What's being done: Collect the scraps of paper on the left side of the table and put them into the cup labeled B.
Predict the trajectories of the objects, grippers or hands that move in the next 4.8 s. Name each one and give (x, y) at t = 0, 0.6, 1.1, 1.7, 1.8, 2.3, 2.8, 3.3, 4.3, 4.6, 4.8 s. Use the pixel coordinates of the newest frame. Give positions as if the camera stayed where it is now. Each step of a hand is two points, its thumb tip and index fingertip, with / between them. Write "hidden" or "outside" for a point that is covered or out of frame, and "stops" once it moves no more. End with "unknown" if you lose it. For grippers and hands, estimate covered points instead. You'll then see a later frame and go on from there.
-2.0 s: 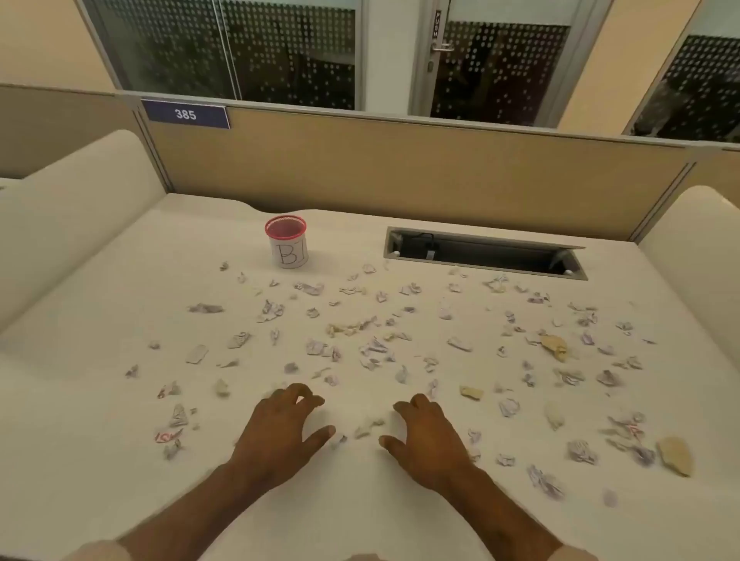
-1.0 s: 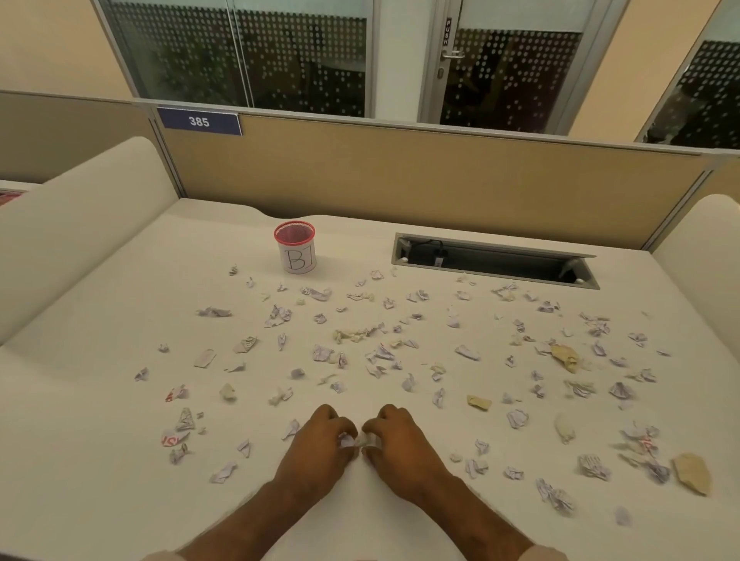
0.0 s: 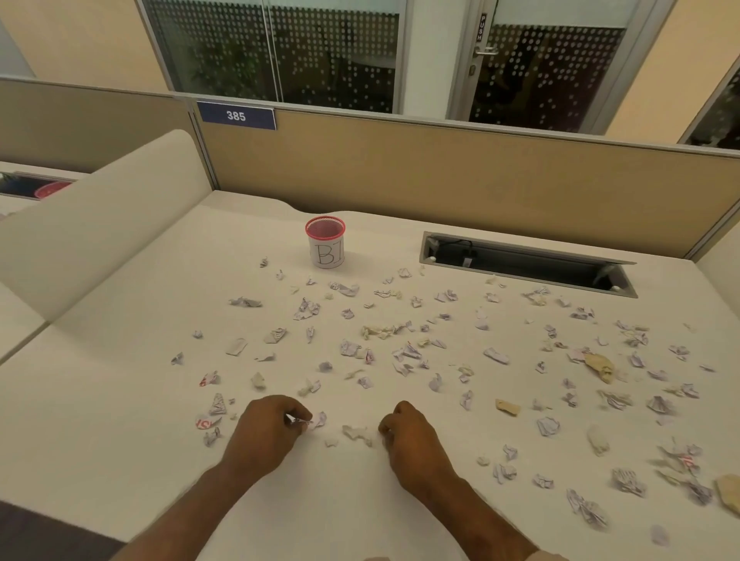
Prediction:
white crumpled paper scrap: (317, 420) (317, 420) (319, 406) (322, 423) (322, 424) (307, 391) (298, 381) (293, 379) (311, 245) (327, 217) (329, 232)
off-white crumpled paper scrap: (356, 434) (347, 430) (341, 428) (322, 421) (323, 422) (343, 387) (298, 413) (285, 390) (314, 250) (327, 245) (330, 243)
left hand: (304, 424)/(310, 422) (290, 433)/(310, 435) (312, 428)/(331, 391) (323, 417)/(333, 411) (322, 417)/(332, 415) (304, 391)/(315, 393) (299, 381)/(305, 378) (295, 379)/(301, 374) (311, 247)/(318, 240) (323, 218)/(325, 213) (328, 223)/(327, 217)
right hand: (391, 433)/(379, 426) (342, 441)/(350, 411) (328, 439)/(350, 407) (345, 424)/(343, 421) (341, 424)/(345, 416) (370, 400)/(361, 379) (324, 423)/(319, 421) (305, 418)/(307, 398) (333, 275)/(333, 271) (343, 272)/(342, 269) (345, 270)/(344, 266)

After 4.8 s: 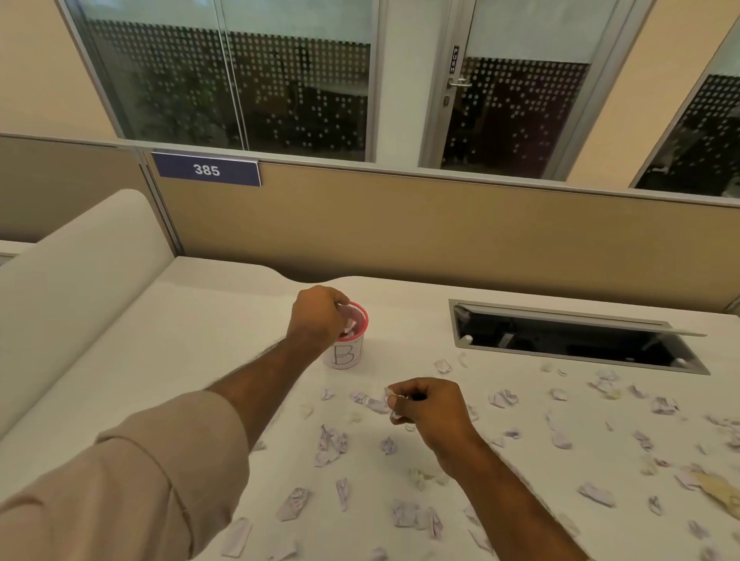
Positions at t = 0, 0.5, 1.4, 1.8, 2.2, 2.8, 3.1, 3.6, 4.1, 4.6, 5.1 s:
off-white crumpled paper scrap: (392, 398) (353, 321) hidden hidden hidden hidden hidden hidden hidden hidden hidden
left hand: (347, 317)/(343, 306) (316, 376)/(321, 365) (279, 484)/(285, 468) outside/(197, 520) outside outside outside outside outside outside outside
right hand: (389, 397)/(387, 393) (351, 322)/(353, 322) (370, 409)/(357, 395) (339, 544)/(336, 531) outside outside outside outside outside (398, 556)/outside outside

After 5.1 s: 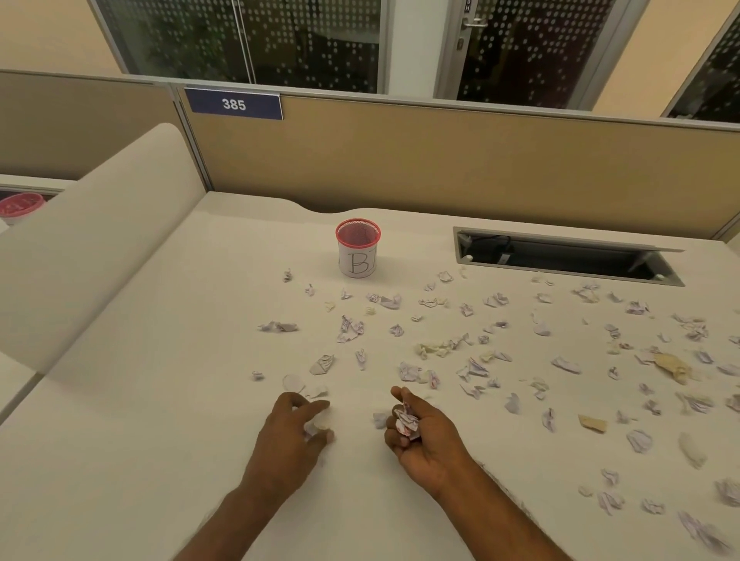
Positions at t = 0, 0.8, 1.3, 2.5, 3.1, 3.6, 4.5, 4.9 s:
cream crumpled paper scrap: (312, 428) (401, 417) (401, 405) hidden hidden hidden hidden hidden
red-lettered paper scraps: (406, 421) (403, 419) (401, 406) (410, 400) hidden hidden hidden hidden
left hand: (334, 431)/(331, 404) (403, 420)/(414, 409) (399, 417)/(415, 384) (413, 406)/(423, 396) (338, 367)/(332, 345) (254, 335)/(243, 309) (255, 335)/(249, 305) (255, 336)/(249, 305)
right hand: (397, 395)/(388, 396) (391, 387)/(379, 390) (397, 382)/(380, 384) (400, 365)/(386, 364) (449, 346)/(434, 377) (416, 328)/(425, 345) (364, 187)/(355, 194) (356, 198)/(349, 202)

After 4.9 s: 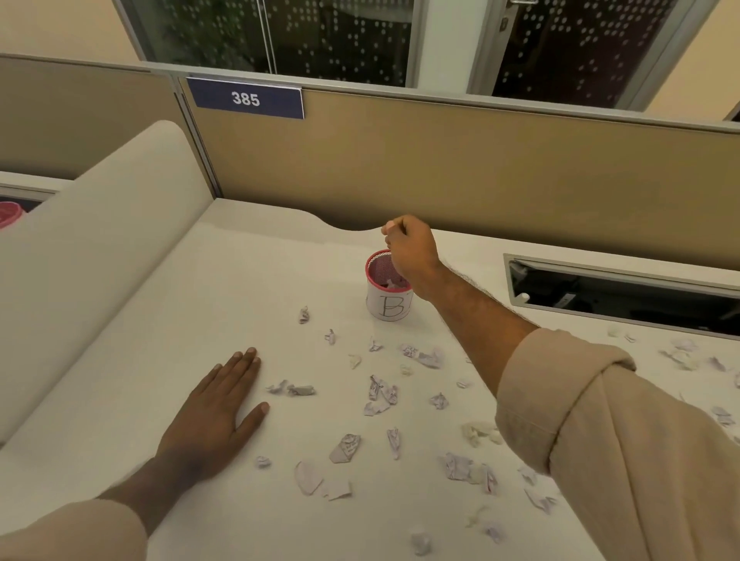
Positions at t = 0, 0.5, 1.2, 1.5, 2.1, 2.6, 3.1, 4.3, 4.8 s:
long twisted paper scrap: (291, 389) (291, 389) (284, 411) (281, 421) (322, 406) (356, 393) (401, 355) hidden hidden
small dark crumpled paper scrap: (304, 315) (304, 315) (304, 315) (304, 315) (304, 315) (304, 315) (304, 315) (304, 315) (321, 325)
left hand: (261, 402)/(255, 357) (258, 402)/(251, 355) (247, 395)/(251, 355) (245, 397)/(250, 355) (248, 398)/(251, 357) (263, 407)/(264, 362) (283, 400)/(278, 357) (300, 394)/(294, 345) (301, 394)/(294, 344)
right hand: (393, 227)/(384, 232) (394, 231)/(395, 243) (289, 391)/(278, 387) (286, 422)/(280, 410) (299, 446)/(288, 442) (358, 398)/(350, 378) (403, 358)/(400, 352) (350, 284)/(341, 270) (303, 342)/(300, 317)

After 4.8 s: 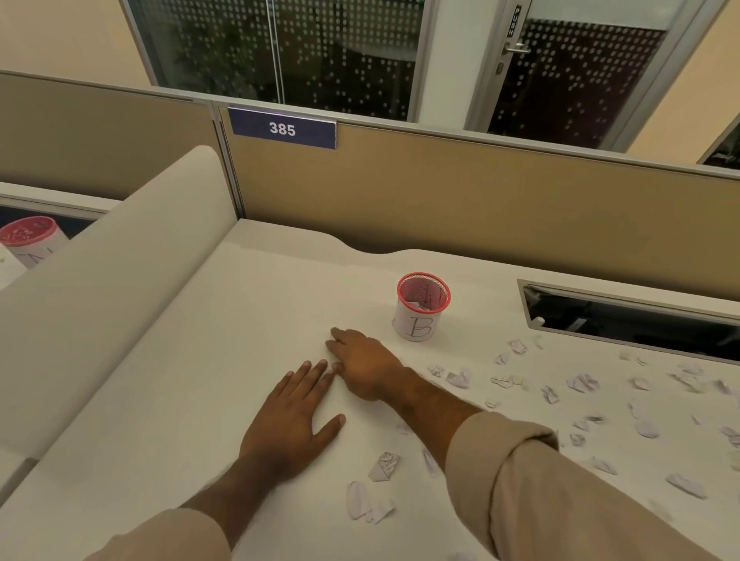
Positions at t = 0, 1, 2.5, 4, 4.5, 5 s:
small dark crumpled paper scrap: (350, 346) (386, 366) hidden hidden hidden hidden
small white-purple paper scrap: (371, 362) (392, 374) hidden hidden hidden hidden
left hand: (340, 412)/(330, 363) (339, 412)/(330, 365) (339, 412)/(331, 364) (338, 412)/(330, 364) (338, 412)/(329, 366) (357, 446)/(352, 420)
right hand: (336, 361)/(331, 336) (390, 391)/(378, 342) (379, 391)/(372, 384) (445, 294)/(433, 285) (443, 389)/(434, 381) (482, 498)/(469, 487)

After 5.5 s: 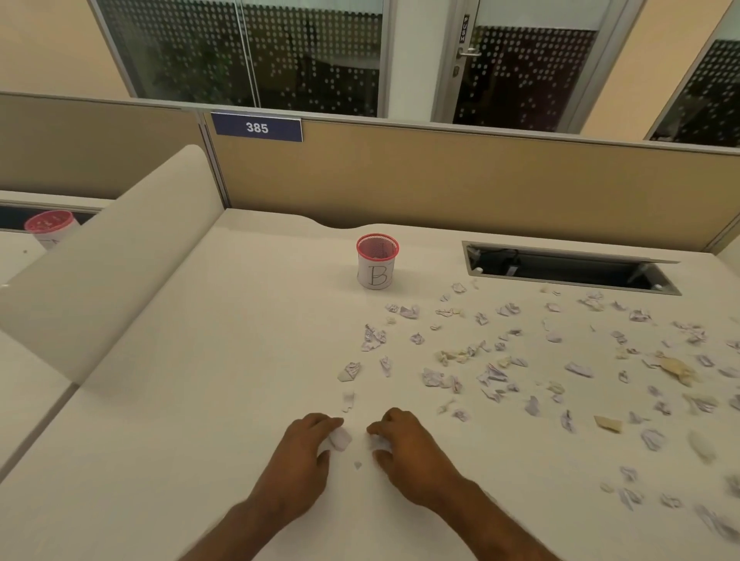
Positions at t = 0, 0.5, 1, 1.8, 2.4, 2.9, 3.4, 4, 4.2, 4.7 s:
flat white paper scrap: (338, 440) (350, 450) (370, 442) (405, 428) (423, 420) (425, 417) hidden hidden hidden hidden
folded printed paper scrap: (350, 371) (350, 371) (350, 371) (350, 371) (353, 380) (356, 388) (426, 418) (430, 418) (432, 415) (427, 412)
narrow white-purple paper scrap: (386, 365) (386, 365) (386, 365) (386, 365) (386, 365) (386, 365) (386, 365) (380, 367) (384, 363) (410, 369)
left hand: (320, 447)/(341, 415) (367, 460)/(362, 429) (345, 435)/(355, 422) (420, 438)/(420, 413) (354, 401)/(361, 368) (364, 393)/(364, 384) (425, 407)/(439, 407) (391, 362)/(387, 351) (394, 360)/(385, 356) (411, 365)/(414, 368)
right hand: (375, 442)/(367, 422) (402, 446)/(389, 443) (407, 445)/(405, 440) (408, 398)/(391, 407) (425, 383)/(414, 398) (426, 382)/(415, 395) (421, 378)/(400, 389) (433, 381)/(416, 395) (435, 380)/(419, 393) (427, 381)/(411, 388)

